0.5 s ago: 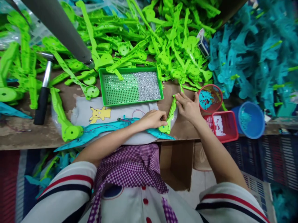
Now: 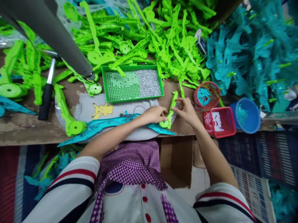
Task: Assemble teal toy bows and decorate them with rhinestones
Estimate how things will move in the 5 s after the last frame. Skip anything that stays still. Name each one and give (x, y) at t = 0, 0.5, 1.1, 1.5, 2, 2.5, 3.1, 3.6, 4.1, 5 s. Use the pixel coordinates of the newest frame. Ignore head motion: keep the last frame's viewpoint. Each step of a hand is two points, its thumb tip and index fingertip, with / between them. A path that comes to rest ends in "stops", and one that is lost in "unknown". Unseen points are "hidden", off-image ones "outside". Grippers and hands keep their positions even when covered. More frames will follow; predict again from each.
grey electric screwdriver: (56, 36) (56, 36) (56, 36) (56, 36) (56, 36) (83, 18) (156, 41) (158, 43) (158, 43) (214, 64)
right hand: (171, 108)/(174, 102) (168, 109)/(178, 104) (168, 127)/(174, 107) (166, 126)/(173, 109) (179, 104)/(178, 97) outside/(49, 2) (150, 27)/(135, 43) (148, 33)/(134, 44) (151, 33)/(137, 43) (219, 60)/(198, 65)

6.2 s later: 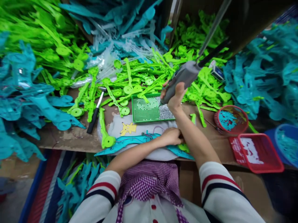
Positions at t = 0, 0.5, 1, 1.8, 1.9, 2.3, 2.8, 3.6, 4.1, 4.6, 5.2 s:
grey electric screwdriver: (180, 81) (174, 78) (225, 79) (254, 130) (252, 129) (243, 129) (182, 80) (175, 80) (171, 80) (170, 75) (169, 78)
right hand: (182, 80)/(166, 84) (173, 82)/(158, 82) (234, 89)/(195, 86) (258, 134)/(218, 117) (257, 133)/(217, 117) (251, 137)/(212, 123) (186, 82)/(163, 85) unknown

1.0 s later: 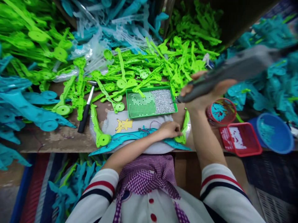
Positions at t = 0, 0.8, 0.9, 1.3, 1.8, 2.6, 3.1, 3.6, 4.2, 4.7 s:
grey electric screwdriver: (223, 73) (247, 121) (246, 121) (239, 121) (178, 75) (172, 75) (168, 75) (167, 69) (166, 72) (166, 73)
right hand: (232, 83)/(193, 81) (249, 125)/(213, 111) (249, 124)/(212, 111) (244, 128)/(207, 116) (185, 76)/(161, 80) unknown

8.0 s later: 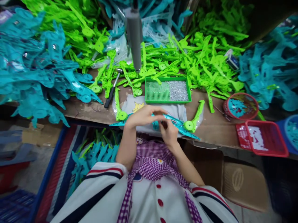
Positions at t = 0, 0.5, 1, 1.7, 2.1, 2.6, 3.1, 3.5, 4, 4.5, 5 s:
teal bow half with green limbs: (156, 121) (157, 120) (158, 120) (160, 119) (159, 116) stops
left hand: (165, 117)/(167, 115) (160, 117)/(167, 120) (170, 113)/(173, 113) (158, 122)/(160, 123) (158, 122)/(160, 119) (158, 115)/(158, 115) (158, 120)/(160, 121) (158, 120)/(159, 122) (160, 116)/(159, 117) (156, 121)/(159, 122) (160, 117)/(159, 121)
right hand: (159, 123)/(159, 121) (157, 133)/(154, 131) (158, 134)/(154, 130) (169, 119)/(167, 118) (167, 111)/(165, 111) (169, 109)/(167, 109) (160, 107)/(158, 108) (159, 109)/(155, 105) (160, 120)/(157, 121) (161, 109)/(161, 110) (162, 101)/(160, 104)

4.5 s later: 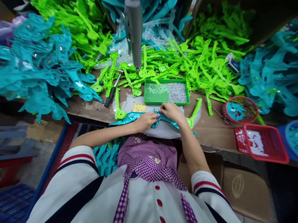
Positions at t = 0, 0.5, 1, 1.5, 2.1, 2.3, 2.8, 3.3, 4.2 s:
left hand: (154, 121)/(157, 122) (158, 117)/(157, 121) (156, 116)/(158, 116) (155, 113)/(157, 114) (157, 119)/(160, 120) (160, 120)/(161, 120) (159, 118)/(161, 120) (158, 118)/(159, 118) (157, 119)/(159, 118)
right hand: (160, 110)/(159, 111) (160, 101)/(159, 104) (151, 119)/(150, 118) (152, 117)/(151, 115) (164, 114)/(164, 114) (164, 115)/(162, 111) (166, 116)/(163, 117) (162, 120)/(162, 121) (159, 113)/(159, 115)

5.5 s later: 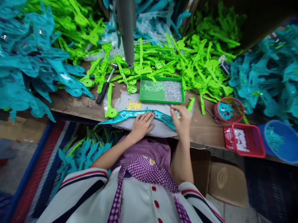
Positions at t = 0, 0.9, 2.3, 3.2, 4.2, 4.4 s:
teal bow cover shell: hidden hidden (165, 107) (147, 109) (149, 113) (149, 113)
left hand: (153, 124)/(155, 115) (148, 118)/(150, 114) (159, 128)/(152, 116) (157, 129)/(152, 115) stops
right hand: (171, 108)/(168, 107) (237, 86)/(246, 81) (198, 126)/(200, 126) (175, 115)/(175, 112) (178, 118)/(180, 114) (177, 117)/(179, 113)

